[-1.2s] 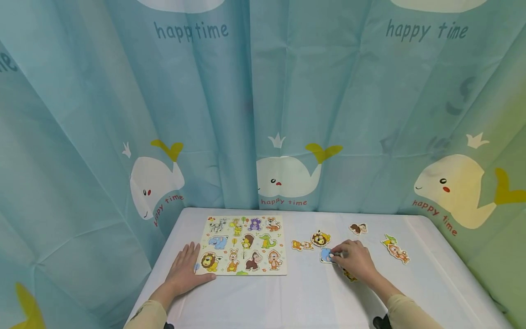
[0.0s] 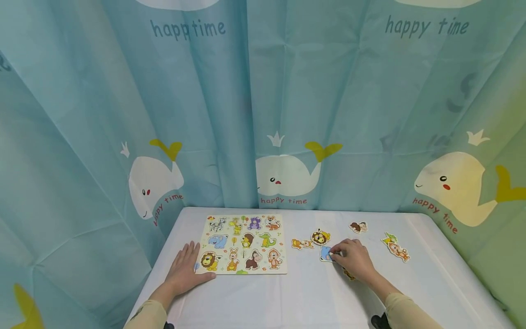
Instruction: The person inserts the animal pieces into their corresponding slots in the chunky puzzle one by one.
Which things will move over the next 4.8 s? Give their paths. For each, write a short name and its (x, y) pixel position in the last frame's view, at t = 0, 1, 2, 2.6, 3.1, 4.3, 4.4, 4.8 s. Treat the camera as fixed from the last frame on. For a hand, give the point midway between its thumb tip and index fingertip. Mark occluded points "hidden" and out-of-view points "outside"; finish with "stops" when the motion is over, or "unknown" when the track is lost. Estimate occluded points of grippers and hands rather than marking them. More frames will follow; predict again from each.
blue elephant puzzle piece: (327, 254) (326, 257) (325, 258) (325, 258) (325, 258) (325, 258) (323, 256) (312, 247)
right hand: (332, 257) (329, 260) (328, 258) (329, 261) (329, 260) (329, 258) (328, 257) (316, 249)

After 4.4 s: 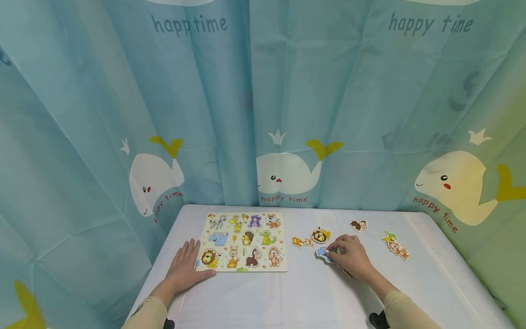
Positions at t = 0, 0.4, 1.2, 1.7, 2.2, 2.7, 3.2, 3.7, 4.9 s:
blue elephant puzzle piece: (323, 254) (312, 246) (276, 236) (262, 238) (250, 236) (239, 237) (229, 237) (219, 240) (216, 237)
right hand: (328, 255) (316, 248) (279, 238) (264, 239) (252, 239) (242, 238) (232, 237) (222, 238) (216, 238)

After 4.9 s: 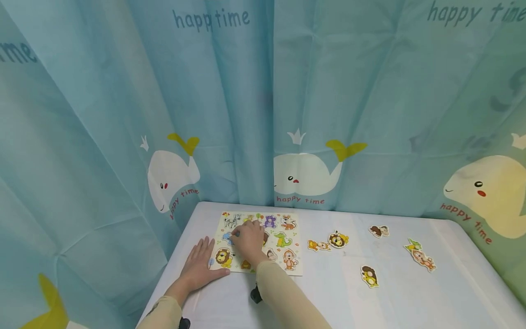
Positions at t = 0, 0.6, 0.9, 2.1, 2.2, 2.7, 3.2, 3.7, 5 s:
right hand: (231, 237) (231, 238) (231, 238) (244, 229) (246, 228) (260, 224) (269, 230) (291, 232) (354, 245)

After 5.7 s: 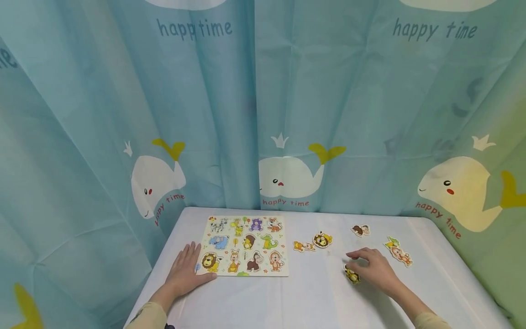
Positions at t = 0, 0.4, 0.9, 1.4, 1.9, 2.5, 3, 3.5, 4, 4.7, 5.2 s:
brown and yellow animal puzzle piece: (352, 273) (352, 273) (351, 273) (351, 273) (351, 273) (351, 273) (351, 272) (348, 268) (333, 255) (302, 243) (285, 239)
right hand: (346, 262) (350, 272) (351, 275) (351, 274) (352, 274) (352, 274) (352, 274) (350, 268) (336, 256) (304, 243) (286, 239)

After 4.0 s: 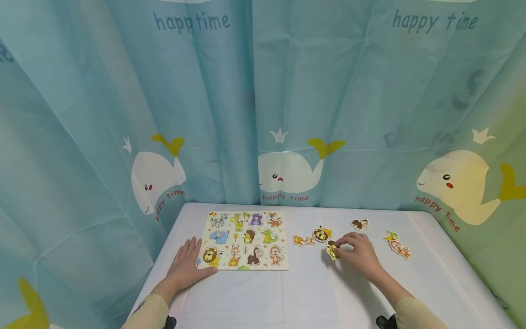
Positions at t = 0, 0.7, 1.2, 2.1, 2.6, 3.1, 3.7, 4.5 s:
brown and yellow animal puzzle piece: (333, 249) (302, 237) (284, 234) (265, 232) (255, 234) (252, 235) stops
right hand: (335, 250) (304, 238) (286, 234) (264, 233) (255, 232) (251, 235) stops

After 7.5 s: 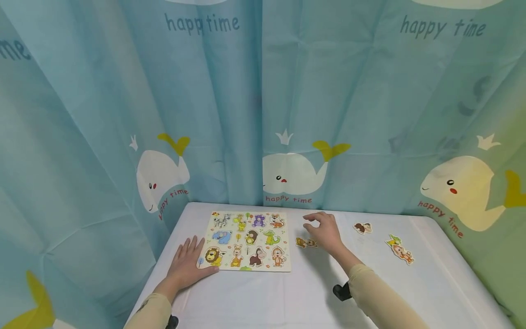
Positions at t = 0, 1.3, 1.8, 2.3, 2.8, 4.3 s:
green crocodile puzzle piece: (394, 240) (394, 240) (394, 241) (394, 240) (394, 240) (381, 229)
right hand: (305, 222) (393, 240) (400, 243) (404, 247) (404, 248) (389, 232)

